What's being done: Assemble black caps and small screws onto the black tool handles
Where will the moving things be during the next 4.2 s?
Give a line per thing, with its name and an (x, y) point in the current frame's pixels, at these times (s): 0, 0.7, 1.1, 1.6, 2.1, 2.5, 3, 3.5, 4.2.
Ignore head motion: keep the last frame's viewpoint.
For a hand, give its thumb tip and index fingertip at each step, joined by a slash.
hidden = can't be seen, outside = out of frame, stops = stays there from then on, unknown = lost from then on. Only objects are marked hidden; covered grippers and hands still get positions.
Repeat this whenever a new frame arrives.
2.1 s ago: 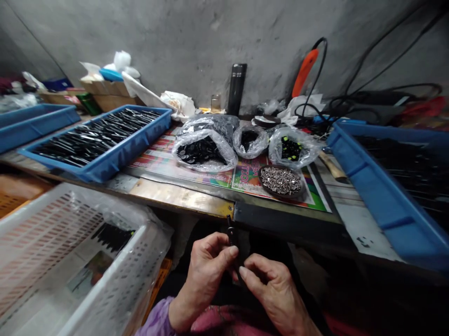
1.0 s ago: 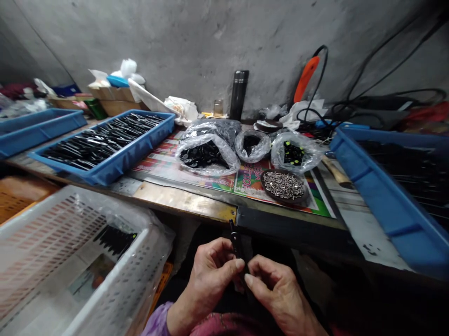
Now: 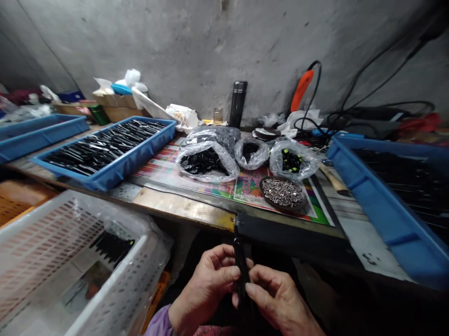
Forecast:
black tool handle with green button: (241, 269) (240, 267) (238, 259) (246, 261) (247, 264) (246, 265) (246, 266) (232, 264) (232, 261)
left hand: (244, 271)/(241, 260) (243, 264)/(241, 248) (247, 258)/(241, 248) (252, 265)/(254, 253) (252, 269)/(253, 254) (252, 268)/(255, 258) (251, 266)/(255, 260) (234, 256)/(239, 252) (240, 270)/(236, 259)
right hand: (243, 281)/(242, 298) (238, 279)/(243, 296) (239, 279)/(242, 293) (250, 250)/(252, 261) (247, 253)/(250, 269) (247, 256)/(249, 265) (248, 257)/(249, 263) (245, 271)/(248, 282) (237, 286)/(238, 301)

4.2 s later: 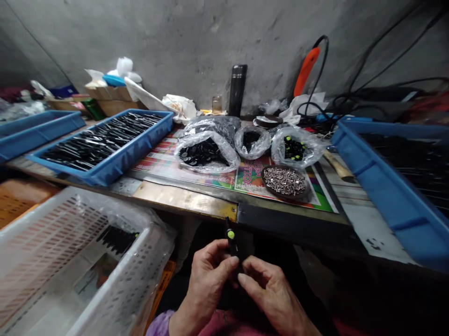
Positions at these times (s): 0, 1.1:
black tool handle with green button: (234, 250) (233, 263)
left hand: (242, 258)/(238, 248) (234, 263)/(237, 244)
right hand: (239, 273)/(241, 287) (237, 280)/(225, 289)

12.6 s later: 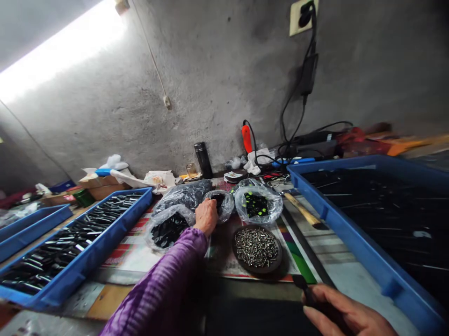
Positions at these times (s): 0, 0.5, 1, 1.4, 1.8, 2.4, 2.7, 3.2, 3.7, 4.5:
small black cap piece: hidden hidden (212, 205) (217, 249) (226, 312) outside outside outside outside outside
left hand: (219, 210)/(215, 208) (215, 206)/(212, 205) (217, 209)/(217, 209) (228, 260)/(228, 259) outside/(238, 319) outside outside outside outside outside

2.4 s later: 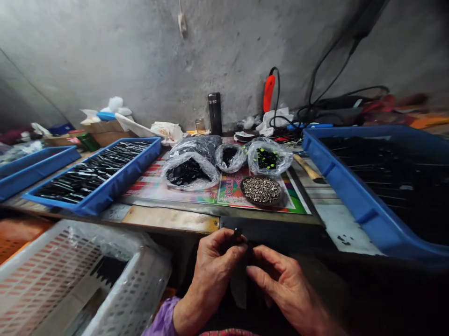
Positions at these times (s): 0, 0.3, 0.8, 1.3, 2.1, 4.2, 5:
black tool handle: (260, 262) (258, 265) (252, 267) (250, 271) (244, 268) (226, 253) (192, 244)
small black cap piece: (236, 234) (235, 239) (233, 239) (230, 239) (240, 254) hidden hidden
left hand: (249, 247)/(246, 244) (247, 251)/(244, 245) (242, 250)/(243, 250) (243, 251)/(239, 247) (244, 261)/(247, 270) (229, 249)/(232, 258) (191, 238)/(198, 250)
right hand: (246, 263)/(240, 263) (243, 268)/(242, 275) (239, 270)/(244, 283) (237, 271)/(243, 285) (239, 267)/(236, 251) (225, 243)/(232, 255) (201, 170)/(201, 174)

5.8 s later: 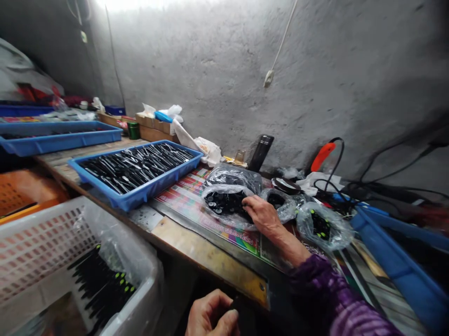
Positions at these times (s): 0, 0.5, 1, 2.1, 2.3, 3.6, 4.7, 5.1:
black tool handle: (248, 324) (255, 334) outside outside outside outside outside outside
round black cap with stem: hidden (284, 278) (306, 330) outside outside hidden hidden hidden
right hand: (246, 206)/(241, 206) (289, 273)/(282, 271) (313, 322)/(301, 316) outside outside (339, 297)/(326, 286) (330, 290)/(318, 283) (337, 294)/(325, 289)

